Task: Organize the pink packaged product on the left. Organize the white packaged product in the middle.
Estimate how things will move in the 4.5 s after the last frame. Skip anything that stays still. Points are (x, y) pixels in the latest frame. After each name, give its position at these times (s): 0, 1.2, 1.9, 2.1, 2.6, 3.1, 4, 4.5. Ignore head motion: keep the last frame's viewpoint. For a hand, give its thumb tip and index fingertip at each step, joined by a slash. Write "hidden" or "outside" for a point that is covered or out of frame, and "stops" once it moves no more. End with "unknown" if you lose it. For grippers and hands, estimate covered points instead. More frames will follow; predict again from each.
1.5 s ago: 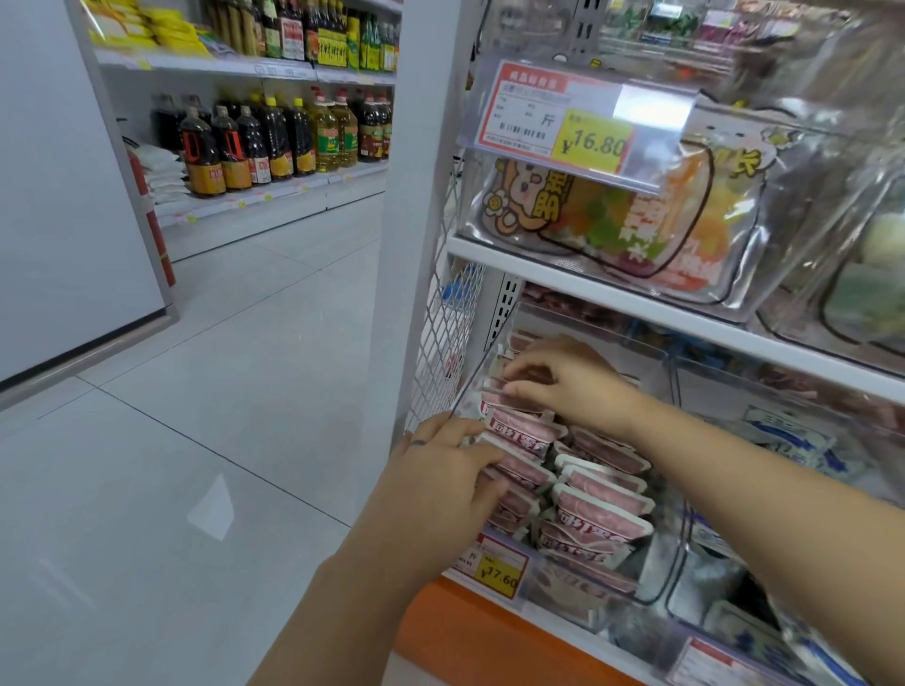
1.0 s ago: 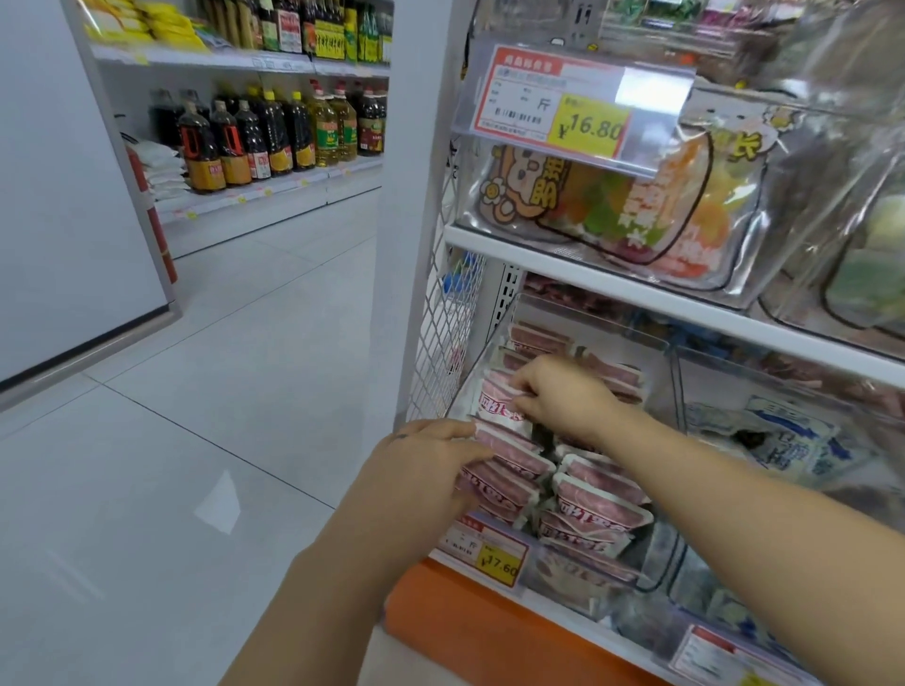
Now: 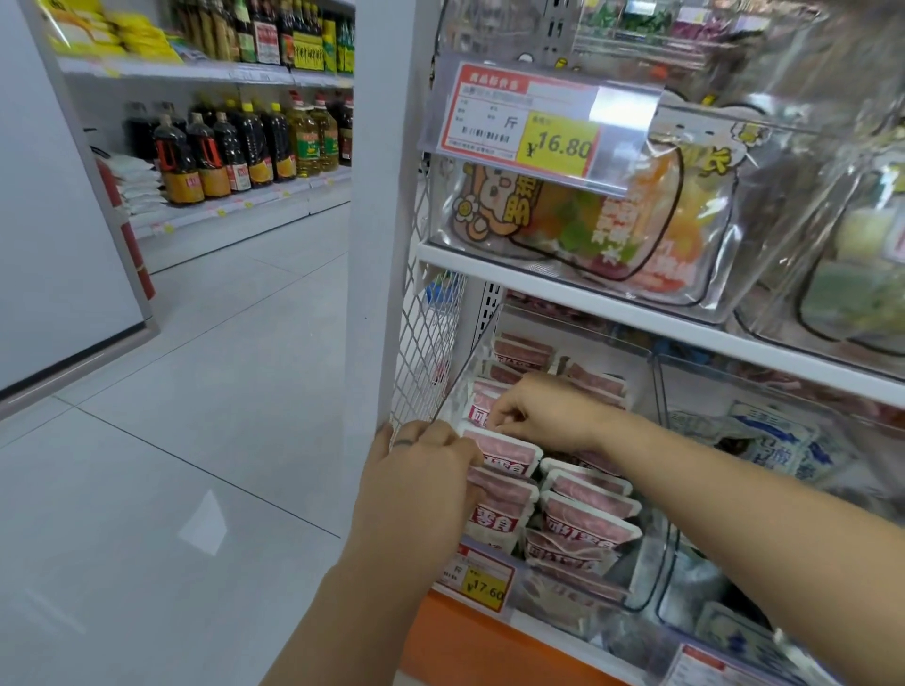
white and blue plum packet: hidden (743, 540) (725, 479) (748, 485) (855, 560) (824, 648) (824, 629) outside
white and blue plum packet: hidden hidden outside outside outside (885, 574) outside outside
left hand: (489, 465)/(490, 431) (647, 561)/(640, 497) (710, 523)/(755, 496) (738, 505)/(772, 485) (861, 529)/(836, 553) (861, 557)/(834, 552) (837, 579)/(835, 491) outside
right hand: (498, 425)/(497, 437) (774, 614)/(730, 575) outside/(813, 614) (865, 673)/(822, 634) outside outside outside outside/(891, 600)

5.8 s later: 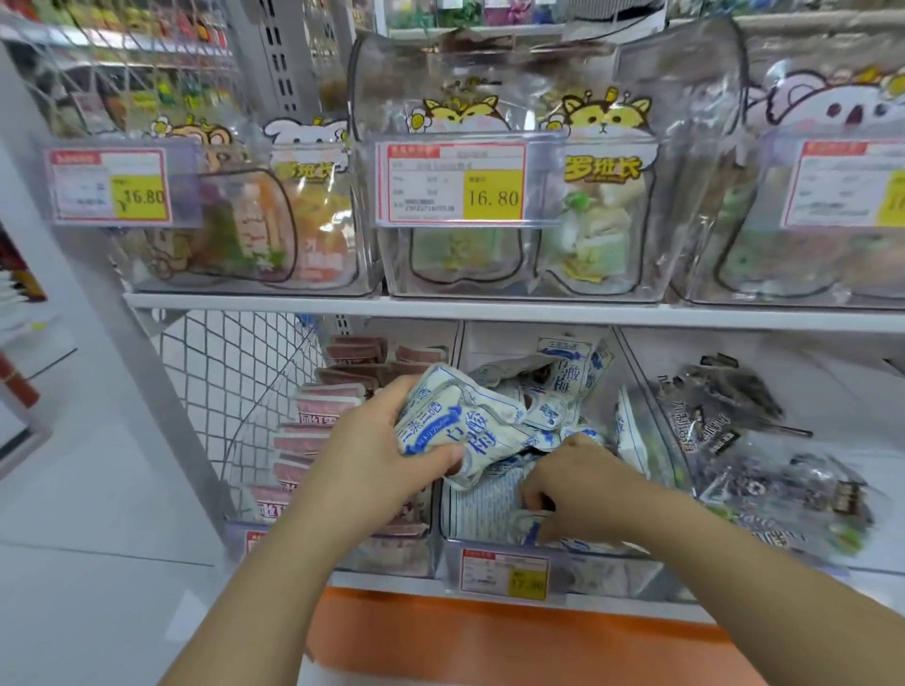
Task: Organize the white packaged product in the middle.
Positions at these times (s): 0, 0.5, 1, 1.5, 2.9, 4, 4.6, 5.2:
white and blue plum packet: (474, 453) (507, 527) (521, 531) (493, 530) stops
white and blue plum packet: (455, 420) (505, 502) (521, 504) (515, 509) (490, 506) stops
white and blue plum packet: hidden (501, 406) (501, 406) (499, 451) (505, 412) (395, 401) (408, 394) (413, 396)
left hand: (464, 451)/(458, 398) (499, 509)/(513, 440) (522, 488)/(528, 453) (500, 490)/(522, 471) (488, 408)/(491, 389) (401, 402)/(397, 391) (414, 398)/(411, 387) (422, 401)/(416, 389)
right hand: (540, 513)/(555, 507) (596, 486)/(561, 481) (575, 504)/(614, 520) (500, 440)/(513, 440) (523, 408)/(514, 392) (491, 487)/(450, 432) (501, 414)/(468, 374) (487, 414)/(484, 344)

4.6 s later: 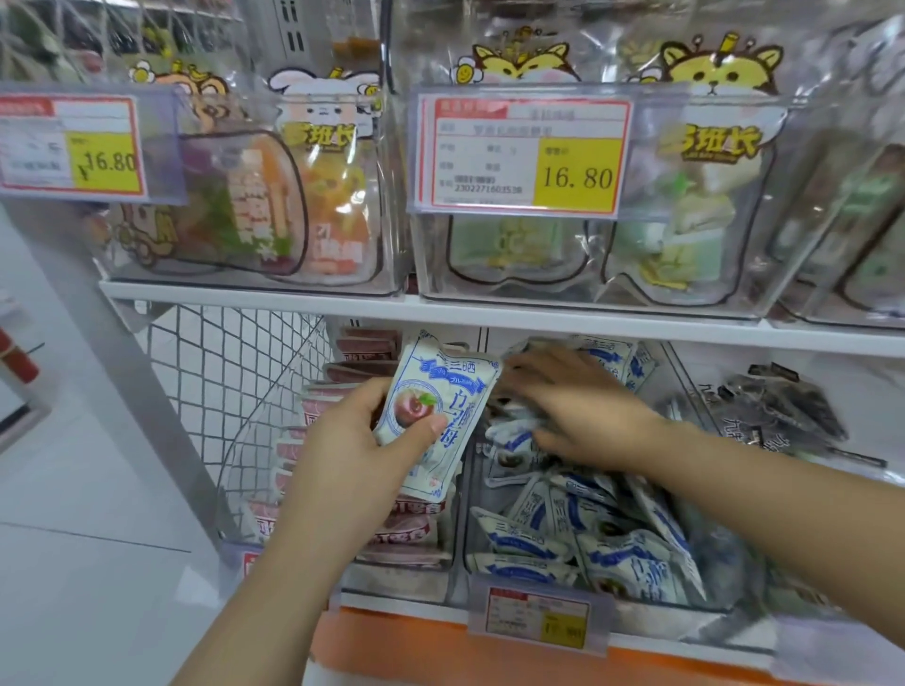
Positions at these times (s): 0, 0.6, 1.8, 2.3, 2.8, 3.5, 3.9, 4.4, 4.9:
white and blue plum packet: (436, 416) (441, 418) (436, 410) (446, 411) (460, 398) (578, 493) (578, 495) (552, 520) (541, 528)
left hand: (439, 414)/(436, 402) (448, 418)/(441, 404) (438, 410)/(435, 395) (448, 409)/(444, 394) (453, 384)/(454, 365) (565, 490)/(566, 459) (571, 488)/(570, 479) (534, 502)/(552, 456) (492, 502)/(534, 487)
right hand: (531, 428)/(494, 380) (515, 427)/(512, 346) (553, 480)/(566, 480) (616, 526)/(663, 539) (545, 532)/(555, 536) (585, 549)/(534, 551) (605, 533)/(566, 547) (551, 505)/(548, 513) (532, 489)/(505, 479)

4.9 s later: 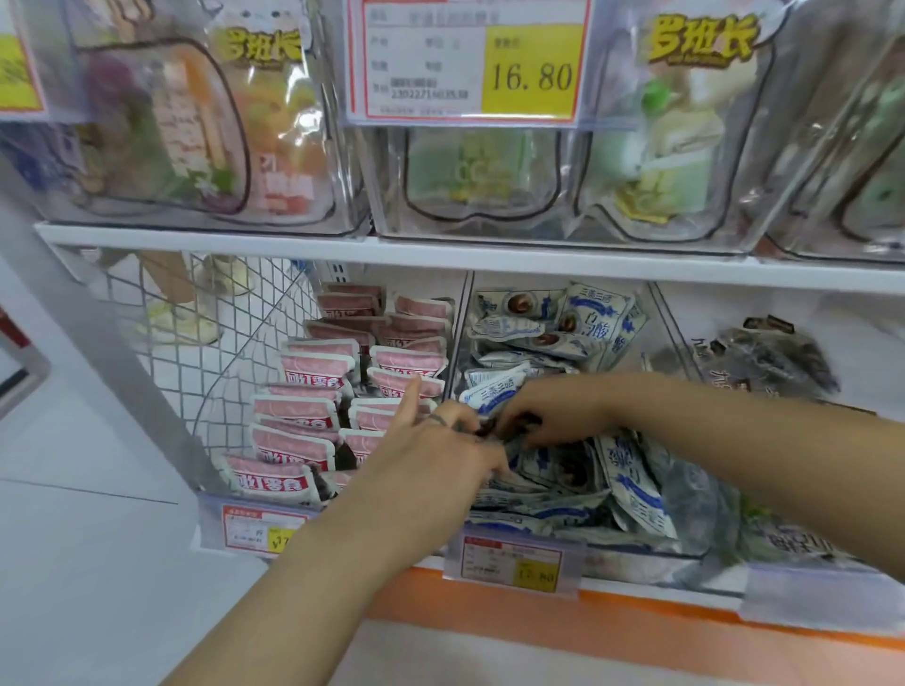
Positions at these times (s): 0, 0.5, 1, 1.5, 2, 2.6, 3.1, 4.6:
white and blue plum packet: (498, 392) (496, 391) (512, 393) (509, 403) (506, 400) (509, 405) (497, 427) (525, 473)
white and blue plum packet: hidden hidden hidden hidden (550, 428) (565, 388) (494, 397) (543, 440)
left hand: (470, 455)/(514, 440) (471, 451)/(513, 434) (459, 451)/(506, 433) (522, 410)/(525, 380) (455, 419)/(504, 400) (468, 429)/(515, 420) (473, 424)/(495, 414) (667, 497)/(640, 490)
right hand: (515, 443)/(490, 434) (544, 478)/(528, 454) (550, 383)/(569, 383) (524, 422)/(528, 417) (563, 425)/(553, 421) (594, 337)/(584, 338) (508, 410)/(513, 419) (728, 482)/(694, 473)

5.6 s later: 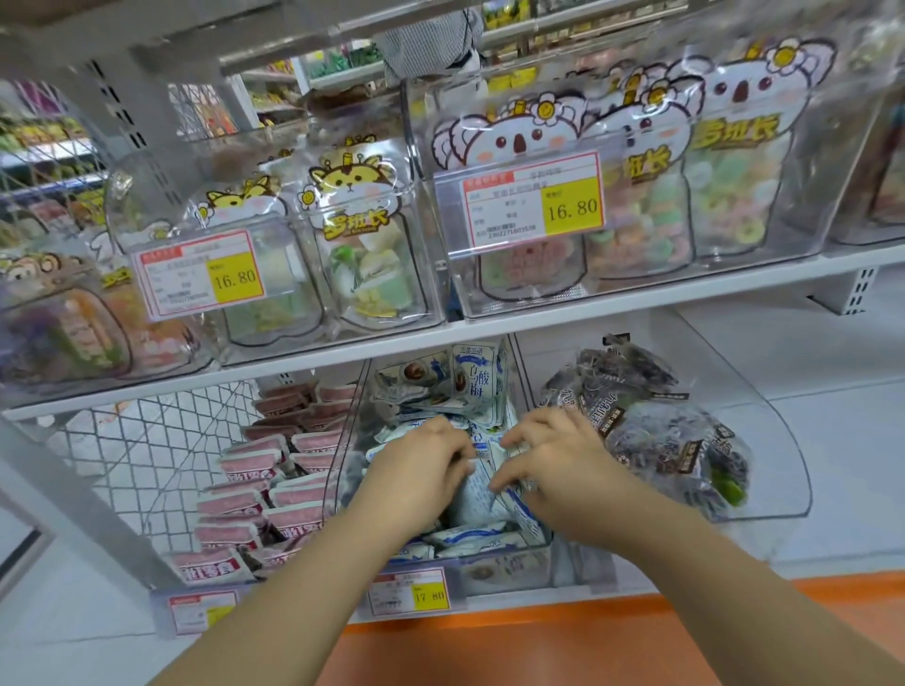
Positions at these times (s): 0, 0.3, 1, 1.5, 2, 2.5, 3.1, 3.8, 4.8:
white and blue plum packet: (475, 481) (438, 448) (379, 452) (391, 427) (441, 465) (478, 525) (495, 509) stops
white and blue plum packet: (515, 488) (512, 500) (480, 451) (456, 441) (465, 485) (475, 509) (446, 492) stops
white and blue plum packet: hidden hidden hidden hidden hidden hidden (513, 438) (465, 411) (499, 370)
left hand: (475, 454)/(473, 456) (390, 439)/(394, 445) (376, 486)/(326, 420) (393, 440)/(368, 372) (425, 466)/(455, 450) (487, 519)/(506, 488) (533, 451)/(508, 456) (467, 410)/(470, 426) (478, 438)/(483, 429)
right hand: (517, 476)/(473, 471) (508, 489)/(493, 493) (502, 387)/(499, 392) (493, 388)/(484, 392) (485, 446)/(486, 459) (512, 501)/(487, 498) (527, 422)/(512, 418) (476, 431)/(468, 418) (537, 388)/(513, 362)

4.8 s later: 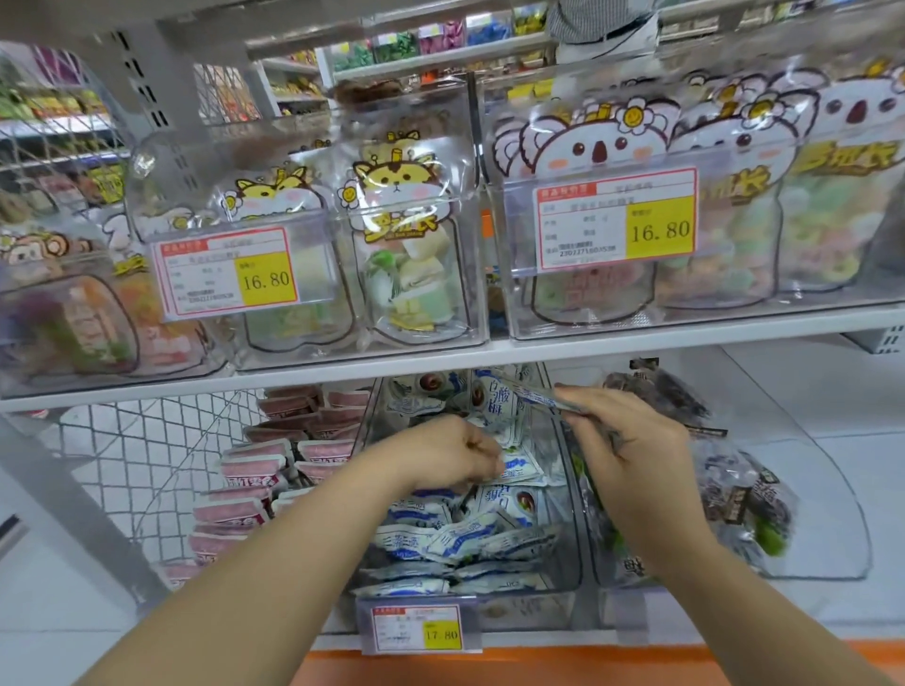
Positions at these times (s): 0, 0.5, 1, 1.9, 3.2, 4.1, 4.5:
white and blue plum packet: (534, 395) (546, 405) (531, 399) (459, 602) (606, 429) stops
white and blue plum packet: (518, 467) (515, 466) (513, 469) (414, 524) (615, 496) (611, 500) (610, 503)
left hand: (502, 464)/(505, 453) (506, 507)/(507, 452) (480, 438)/(495, 406) (429, 492)/(471, 478) (519, 548)/(552, 547) (523, 555)/(528, 484) (525, 554)/(538, 488)
right hand: (574, 418)/(551, 387) (571, 423)/(551, 395) (565, 420)/(545, 390) (458, 564)/(438, 555) (617, 382)/(610, 394) (610, 387)/(628, 428) (607, 387)/(625, 426)

